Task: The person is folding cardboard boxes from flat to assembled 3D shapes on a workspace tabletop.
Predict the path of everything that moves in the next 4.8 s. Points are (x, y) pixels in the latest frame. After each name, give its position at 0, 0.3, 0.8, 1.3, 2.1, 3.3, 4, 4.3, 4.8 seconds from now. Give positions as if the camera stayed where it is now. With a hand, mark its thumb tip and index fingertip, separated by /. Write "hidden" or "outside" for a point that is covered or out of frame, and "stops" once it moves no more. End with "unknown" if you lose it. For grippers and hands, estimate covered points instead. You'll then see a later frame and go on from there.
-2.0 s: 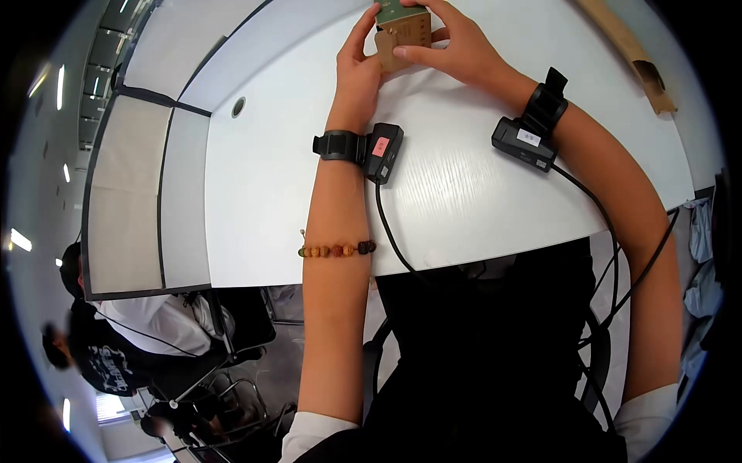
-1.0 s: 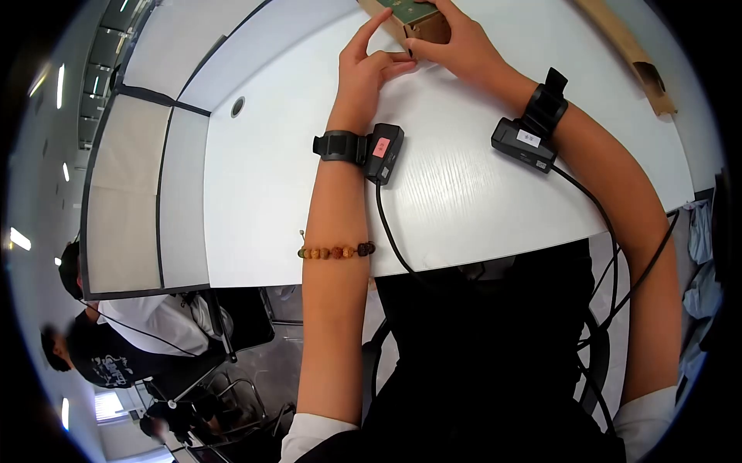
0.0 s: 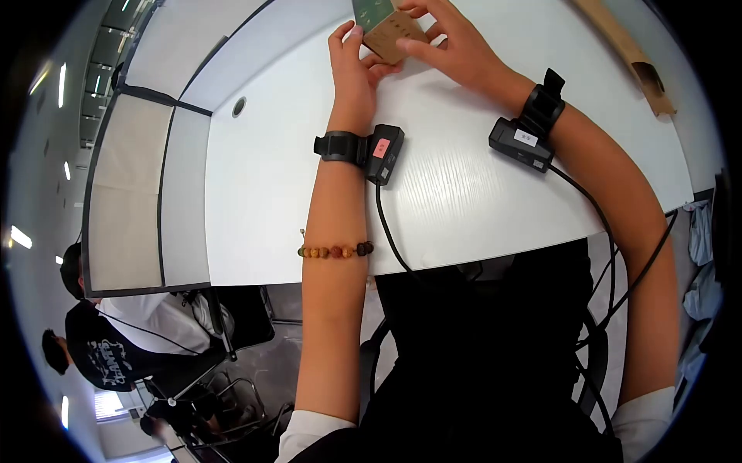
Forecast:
green and brown cardboard box: (386, 27) (375, 22) (384, 33) (393, 47) (394, 28) (399, 26) (401, 30) (402, 30) (402, 23)
left hand: (358, 30)/(358, 23) (375, 46)/(350, 21) (376, 49)/(334, 14) (370, 35)/(358, 16) (388, 58)/(381, 22) (389, 43)/(393, 29) (403, 66)/(395, 26) (406, 64)/(397, 25) (396, 46)/(393, 27)
right hand: (405, 44)/(403, 7) (412, 40)/(414, 16) (415, 40)/(401, 2) (418, 40)/(393, 14) (415, 50)/(400, 15) (426, 43)/(414, 8) (431, 38)/(416, 7) stops

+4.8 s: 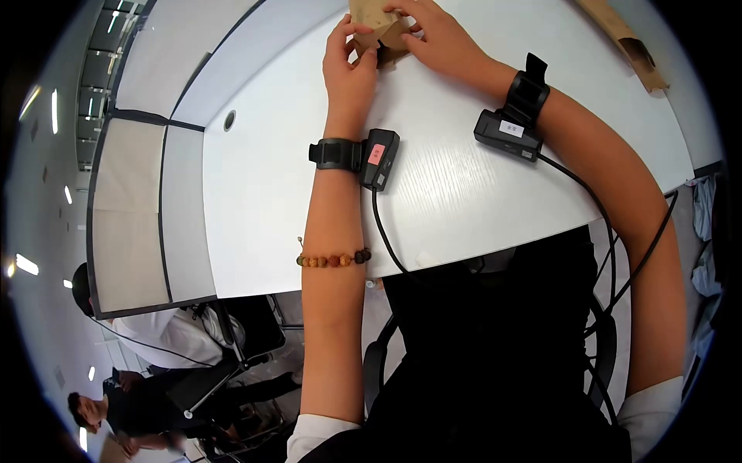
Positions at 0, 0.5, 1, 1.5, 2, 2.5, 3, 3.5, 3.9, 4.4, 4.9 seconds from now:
left hand: (375, 47)/(370, 29) (371, 53)/(387, 43) (378, 55)/(376, 43) (380, 51)/(366, 38) (391, 55)/(376, 34) (394, 52)/(391, 36) (393, 49)/(390, 38) (391, 48)/(366, 35) (393, 48)/(386, 31) (390, 49)/(383, 35) (389, 49)/(377, 30)
right hand: (410, 31)/(392, 5) (412, 32)/(394, 3) (411, 32)/(394, 4) (395, 41)/(399, 2) (397, 37)/outside (394, 38)/outside (386, 41)/outside (393, 48)/(396, 2) (396, 35)/outside (397, 33)/(398, 1) (407, 28)/(405, 4)

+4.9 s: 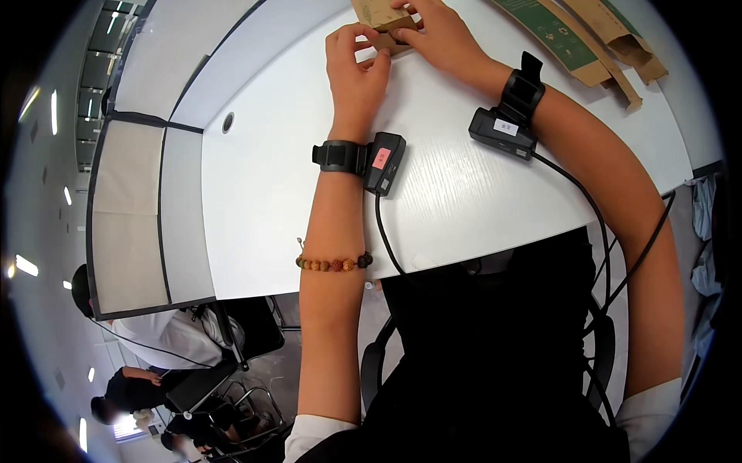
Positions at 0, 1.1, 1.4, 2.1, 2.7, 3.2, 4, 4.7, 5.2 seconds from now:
green and brown cardboard box: (384, 20) (388, 14) (388, 14) (379, 21) (373, 24) (373, 25) (374, 27) (373, 30) hidden
left hand: (386, 51)/(374, 32) (393, 52)/(384, 31) (395, 52)/(385, 31) (387, 46)/(360, 34) (382, 47)/(348, 35) stops
right hand: (404, 29)/(401, 5) (398, 25)/(408, 0) (397, 28)/outside (407, 42)/(397, 0) (407, 50)/(390, 7) (404, 50)/(390, 10) (404, 50)/(388, 9) (402, 50)/(385, 11) (391, 38)/(384, 21)

